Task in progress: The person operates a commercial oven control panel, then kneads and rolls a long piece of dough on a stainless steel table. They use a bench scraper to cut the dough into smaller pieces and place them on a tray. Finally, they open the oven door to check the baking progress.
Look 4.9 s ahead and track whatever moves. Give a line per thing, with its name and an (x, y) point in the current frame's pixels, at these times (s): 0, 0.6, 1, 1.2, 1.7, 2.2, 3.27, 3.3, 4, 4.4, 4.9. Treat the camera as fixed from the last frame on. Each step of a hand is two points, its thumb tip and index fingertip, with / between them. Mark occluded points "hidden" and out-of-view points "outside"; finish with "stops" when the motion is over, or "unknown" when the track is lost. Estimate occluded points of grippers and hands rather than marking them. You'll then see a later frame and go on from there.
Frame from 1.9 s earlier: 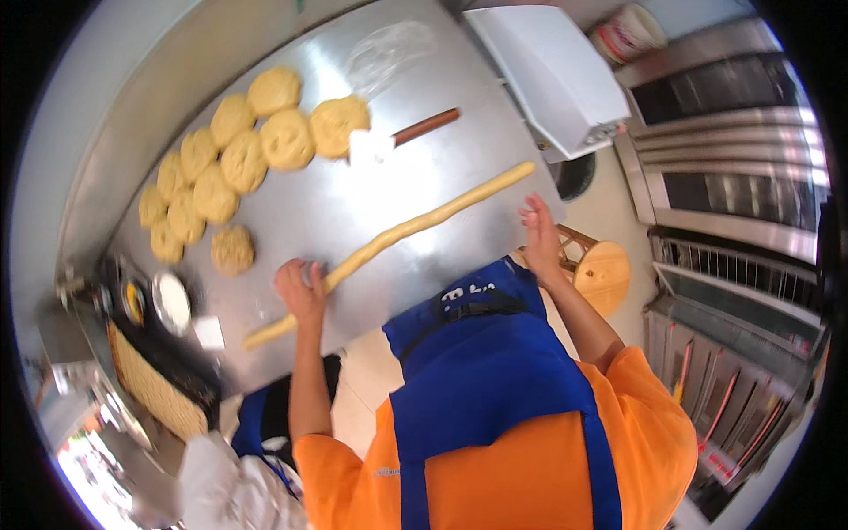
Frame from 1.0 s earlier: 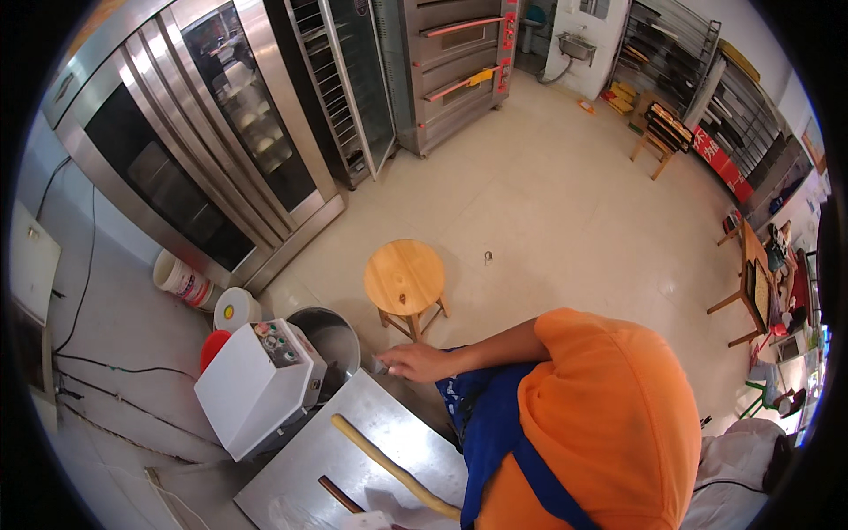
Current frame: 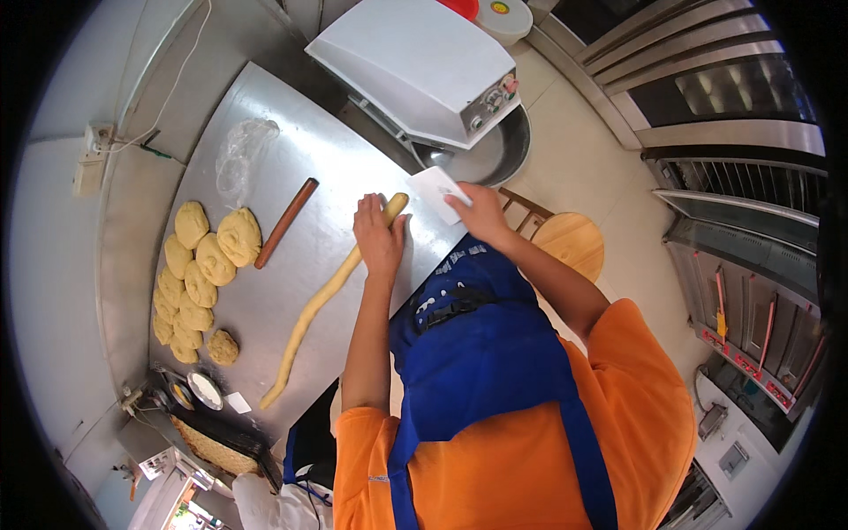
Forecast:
white plastic bench scraper: (439, 193) (421, 190) (407, 191) (403, 192) (404, 196) (404, 200) (400, 211) (398, 210) (395, 210) (391, 213) (388, 221)
long rope of yellow dough: (318, 301) (303, 296) (301, 294) (301, 293) (297, 296) (295, 296) (293, 300) (293, 301) (289, 305) stops
left hand: (396, 215)/(379, 200) (408, 203)/(398, 198) (407, 204)/(400, 199) (405, 206)/(399, 200) (405, 210)/(397, 204) (400, 212)/(393, 208) (395, 221)/(388, 214) (395, 220)/(388, 213) (389, 228)/(381, 221) (386, 232)/(379, 225) (381, 237)/(373, 230)
right hand: (448, 195)/(451, 188) (424, 200)/(432, 196) (414, 204)/(420, 200) (414, 207)/(418, 202) (414, 212)/(416, 204) (413, 215)/(417, 209) (408, 228)/(414, 222) (406, 227)/(412, 221) (403, 228)/(408, 223) (399, 232)/(404, 226) (396, 238)/(400, 231)

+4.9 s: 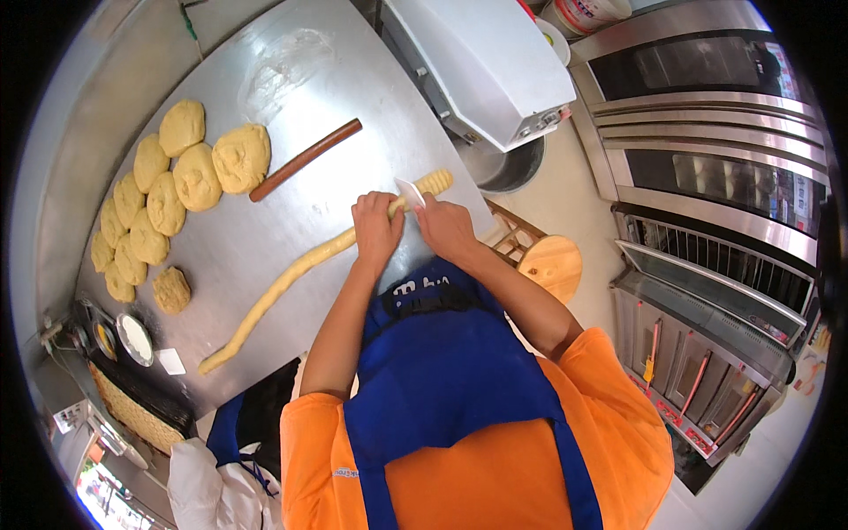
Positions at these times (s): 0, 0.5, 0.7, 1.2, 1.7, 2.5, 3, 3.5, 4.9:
white plastic bench scraper: (411, 195) (401, 203) (394, 197) (392, 201) (387, 205) (375, 209) (371, 221) (362, 227) (418, 217)
left hand: (401, 209)/(395, 198) (396, 212)/(391, 202) (394, 212)/(389, 203) (388, 216)/(382, 206) (382, 222)/(375, 212) (370, 227)/(364, 219) (366, 234)/(360, 226) (360, 237)/(354, 228) (336, 261)/(312, 249)
right hand: (420, 214)/(425, 208) (411, 220)/(416, 213) (404, 217)/(409, 210) (402, 219)/(407, 214) (396, 225)/(402, 218) (385, 226)/(389, 221) (378, 237)/(386, 233) (371, 245)/(376, 237) (418, 220)/(423, 215)

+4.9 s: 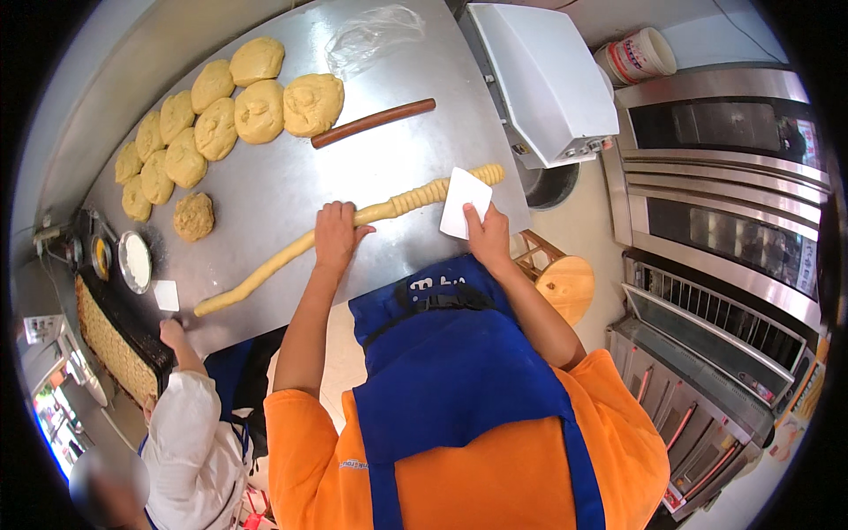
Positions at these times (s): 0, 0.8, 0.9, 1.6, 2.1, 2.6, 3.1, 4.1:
white plastic bench scraper: (465, 203) (464, 216) (455, 225) (431, 225) (383, 213) (395, 206) (388, 206) (375, 213)
long rope of yellow dough: (344, 221) (329, 235) (326, 236) (343, 226) (347, 225) (348, 227) (346, 229) (341, 232)
left hand: (370, 231)/(351, 213) (321, 267)/(295, 232) (314, 274)/(285, 239) (392, 209)/(388, 198) (380, 213)/(375, 206) (382, 215)/(379, 207) (377, 219)/(374, 208) (368, 221)/(363, 211)
right hand: (466, 204)/(468, 203) (465, 218)/(466, 218) (454, 225)/(455, 226) (427, 238)/(433, 233) (393, 236)/(394, 233) (398, 220)/(405, 226) (392, 221)/(398, 228) (380, 230)/(387, 233)

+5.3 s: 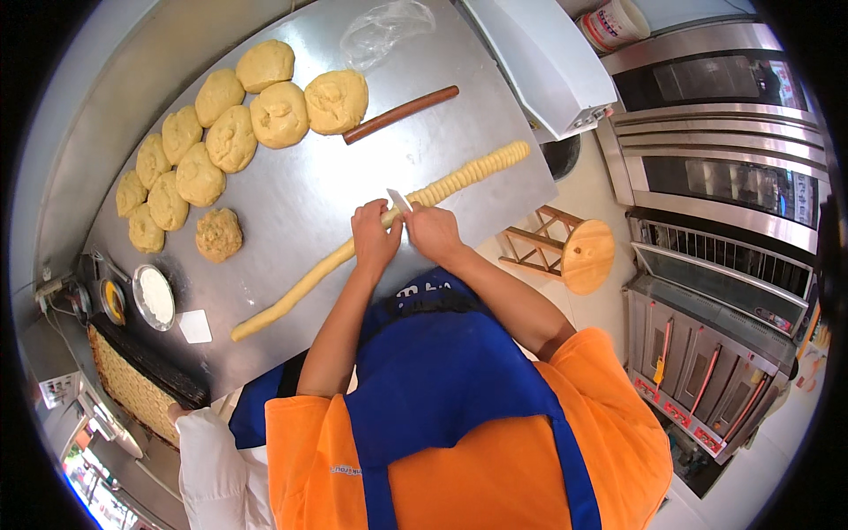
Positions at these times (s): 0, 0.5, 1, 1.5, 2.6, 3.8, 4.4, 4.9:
white plastic bench scraper: (400, 203) (397, 206) (392, 215) (386, 220) (375, 223) (373, 212) (352, 203) (246, 180)
long rope of yellow dough: (375, 229) (373, 232) (368, 232) (367, 235) (362, 237) (353, 238) (346, 233) (330, 242)
left hand: (397, 218)/(392, 210) (392, 222)/(386, 213) (388, 225)/(382, 217) (383, 228)/(377, 222) (370, 236)/(363, 229) (368, 235)/(361, 226) (366, 246)/(323, 224) (328, 236)/(286, 247)
right hand: (407, 216)/(415, 220) (402, 220)/(411, 223) (403, 231)/(410, 232) (395, 235)/(403, 235) (383, 240)/(391, 239) (374, 237)/(384, 238) (352, 201)/(352, 191) (248, 180)/(248, 169)

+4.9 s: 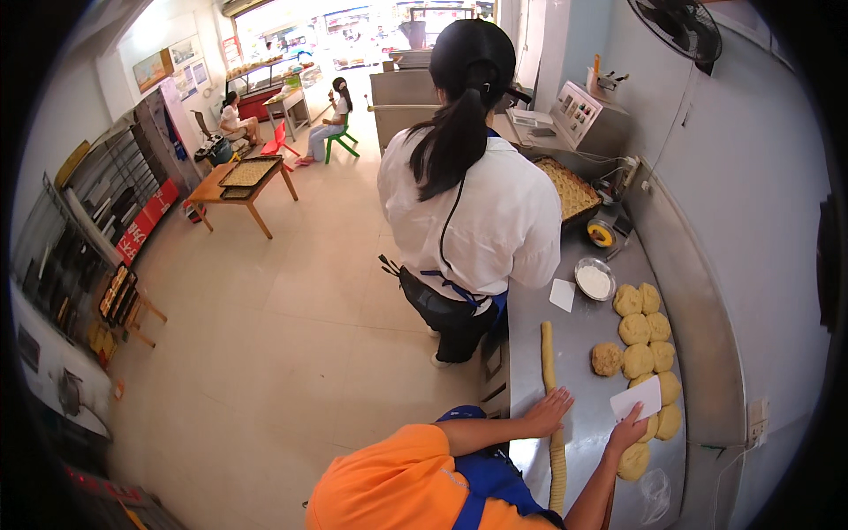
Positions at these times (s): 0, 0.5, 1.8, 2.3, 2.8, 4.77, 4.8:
white plastic bench scraper: (636, 400) (616, 406) (533, 503) (570, 458) (565, 445) (569, 429) (568, 432)
long rope of yellow dough: (555, 427) (558, 426) (578, 442) (576, 449) (573, 452) (574, 439) (575, 438)
left hand: (560, 427)/(573, 398) (548, 428)/(560, 400) (536, 430)/(562, 418) (550, 442)/(552, 440) (543, 442)/(547, 439) (542, 432)/(548, 431) (543, 432)/(549, 430)
right hand: (640, 404)/(637, 402) (620, 409)/(618, 406) (523, 514)/(516, 507) (547, 459)/(542, 463) (534, 449)/(532, 451) (546, 433)/(536, 440) (547, 435)/(536, 441)

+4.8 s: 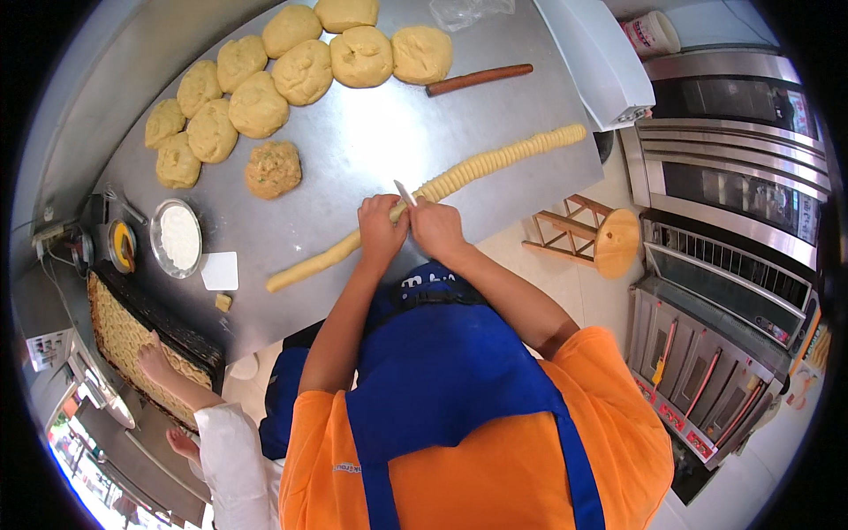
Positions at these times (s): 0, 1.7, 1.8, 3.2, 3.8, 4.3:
white plastic bench scraper: (405, 195) (409, 209) (401, 206) (404, 257) stops
long rope of yellow dough: (421, 196) (403, 244) (397, 245) (397, 281) stops
left hand: (404, 210)/(399, 203) (364, 219)/(340, 209) (347, 239)/(324, 235) (481, 357)/(482, 353) (485, 337)/(486, 332) (476, 342)/(477, 337)
right hand: (410, 208)/(421, 214) (400, 201)/(416, 192) (395, 199)/(415, 188) (375, 381)/(381, 365) (377, 358)/(384, 341) (376, 358)/(384, 341)

